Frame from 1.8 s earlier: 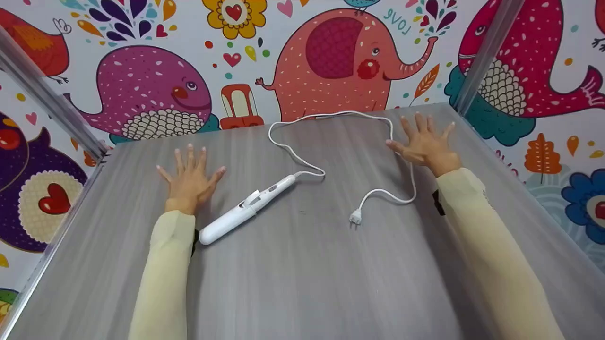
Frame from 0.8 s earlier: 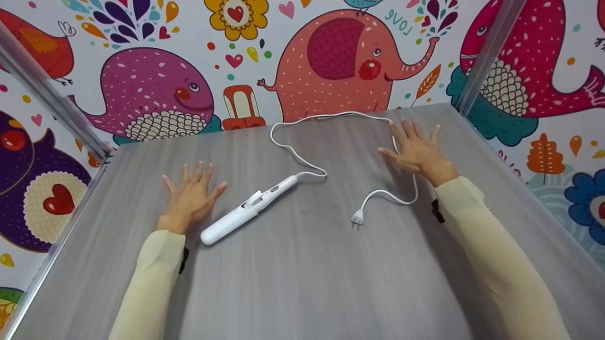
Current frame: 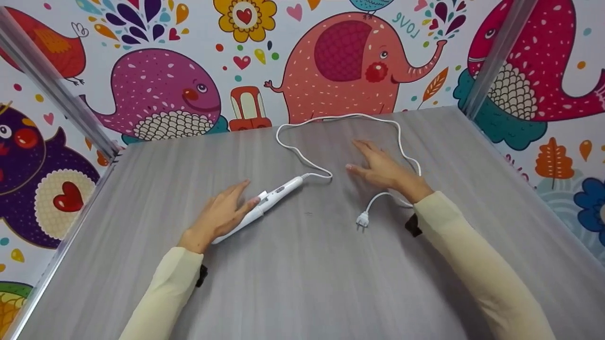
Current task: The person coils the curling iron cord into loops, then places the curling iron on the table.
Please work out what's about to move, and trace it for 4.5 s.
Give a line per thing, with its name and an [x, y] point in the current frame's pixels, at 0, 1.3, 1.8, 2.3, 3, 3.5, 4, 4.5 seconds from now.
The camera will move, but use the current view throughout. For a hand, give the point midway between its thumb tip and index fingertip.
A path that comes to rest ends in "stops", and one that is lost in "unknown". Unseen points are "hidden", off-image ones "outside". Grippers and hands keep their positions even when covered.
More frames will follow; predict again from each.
white curling iron with cord: [256, 210] [256, 208] [254, 211] [257, 219] [280, 232] [285, 243] [270, 232] [264, 222]
left hand: [253, 195] [259, 212] [256, 216] [260, 225] [285, 238] [292, 248] [277, 239] [270, 227]
right hand: [348, 159] [322, 190] [323, 196] [329, 214] [341, 251] [344, 235] [337, 222] [332, 235]

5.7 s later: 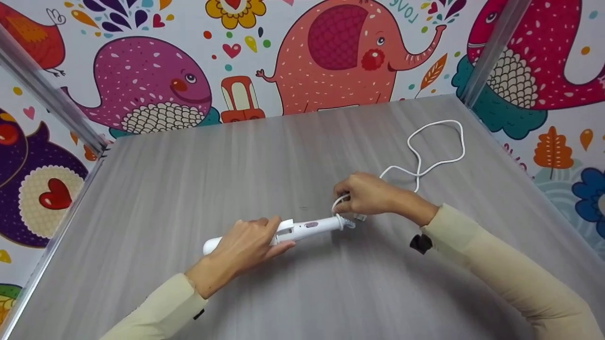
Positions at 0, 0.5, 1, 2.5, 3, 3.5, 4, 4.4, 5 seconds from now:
white curling iron with cord: [276, 235] [277, 231] [269, 220] [282, 243] [268, 224] [272, 223] [287, 239] [286, 241] [275, 226]
left hand: [283, 240] [283, 236] [274, 224] [288, 248] [275, 229] [278, 228] [292, 245] [291, 249] [283, 230]
right hand: [337, 216] [332, 212] [334, 212] [339, 224] [335, 217] [344, 226] [354, 226] [345, 227] [337, 213]

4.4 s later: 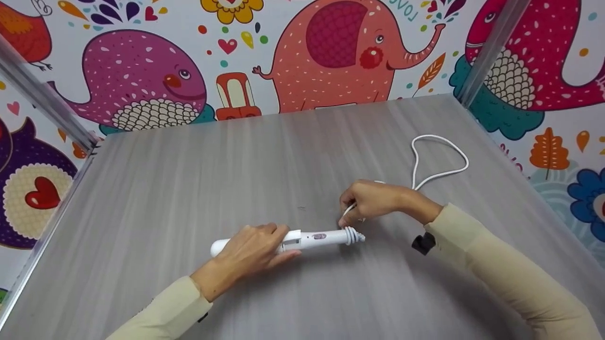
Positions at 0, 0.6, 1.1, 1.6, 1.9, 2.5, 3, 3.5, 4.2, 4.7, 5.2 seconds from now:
white curling iron with cord: [284, 243] [272, 227] [267, 222] [277, 222] [279, 223] [281, 235] [273, 234] [259, 222] [272, 230] [276, 232] [277, 233]
left hand: [289, 250] [280, 231] [274, 227] [281, 229] [281, 231] [285, 242] [278, 239] [266, 226] [276, 235] [282, 238] [284, 238]
right hand: [344, 228] [335, 214] [333, 221] [341, 213] [339, 203] [332, 209] [324, 209] [325, 218] [336, 227] [332, 211] [326, 216]

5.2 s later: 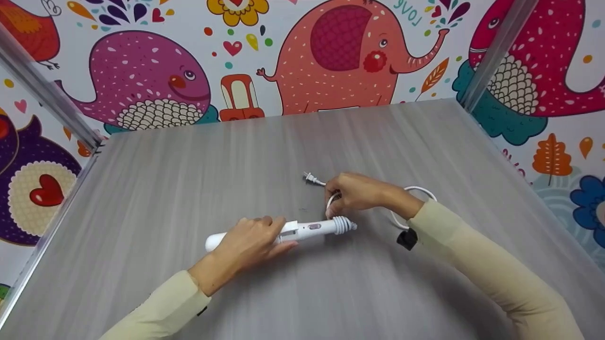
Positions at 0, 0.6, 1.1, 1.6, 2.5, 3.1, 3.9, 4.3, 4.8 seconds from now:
white curling iron with cord: [279, 234] [269, 226] [261, 217] [271, 215] [275, 220] [274, 212] [279, 226] [267, 213] [271, 207]
left hand: [285, 239] [276, 231] [266, 222] [273, 224] [278, 226] [277, 221] [284, 232] [273, 218] [276, 213]
right hand: [327, 217] [328, 211] [331, 219] [330, 214] [332, 188] [332, 174] [330, 197] [330, 199] [332, 212]

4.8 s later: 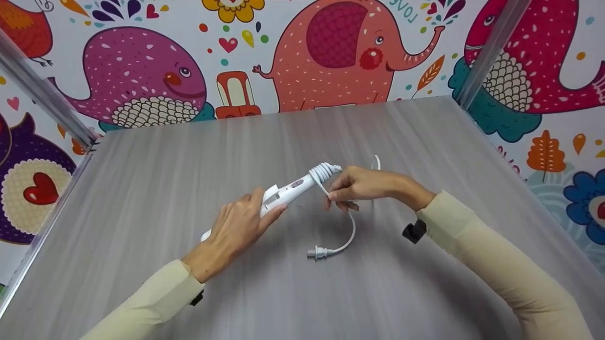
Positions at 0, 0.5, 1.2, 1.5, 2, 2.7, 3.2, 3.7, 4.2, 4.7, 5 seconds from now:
white curling iron with cord: [268, 204] [278, 214] [281, 229] [279, 228] [271, 219] [269, 202] [274, 203] [276, 212] [281, 219] [283, 225] [281, 232]
left hand: [272, 210] [282, 221] [285, 235] [285, 233] [279, 224] [276, 206] [278, 211] [280, 218] [284, 226] [289, 232] [284, 237]
right hand: [329, 209] [332, 207] [338, 204] [331, 203] [322, 203] [320, 206] [317, 202] [323, 196] [323, 184] [322, 188] [322, 192]

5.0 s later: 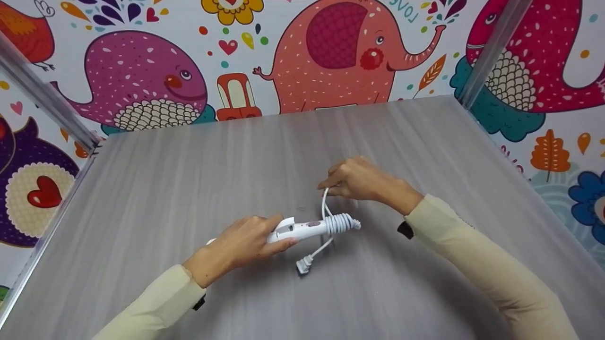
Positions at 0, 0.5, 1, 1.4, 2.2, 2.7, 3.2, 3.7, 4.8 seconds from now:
white curling iron with cord: [282, 234] [270, 226] [267, 227] [264, 229] [258, 213] [271, 212] [276, 214] [280, 217] [283, 232]
left hand: [285, 240] [279, 232] [275, 232] [273, 232] [266, 217] [277, 216] [281, 219] [284, 225] [290, 238]
right hand: [322, 194] [325, 200] [338, 207] [337, 215] [319, 220] [326, 232] [325, 209] [331, 195] [329, 201]

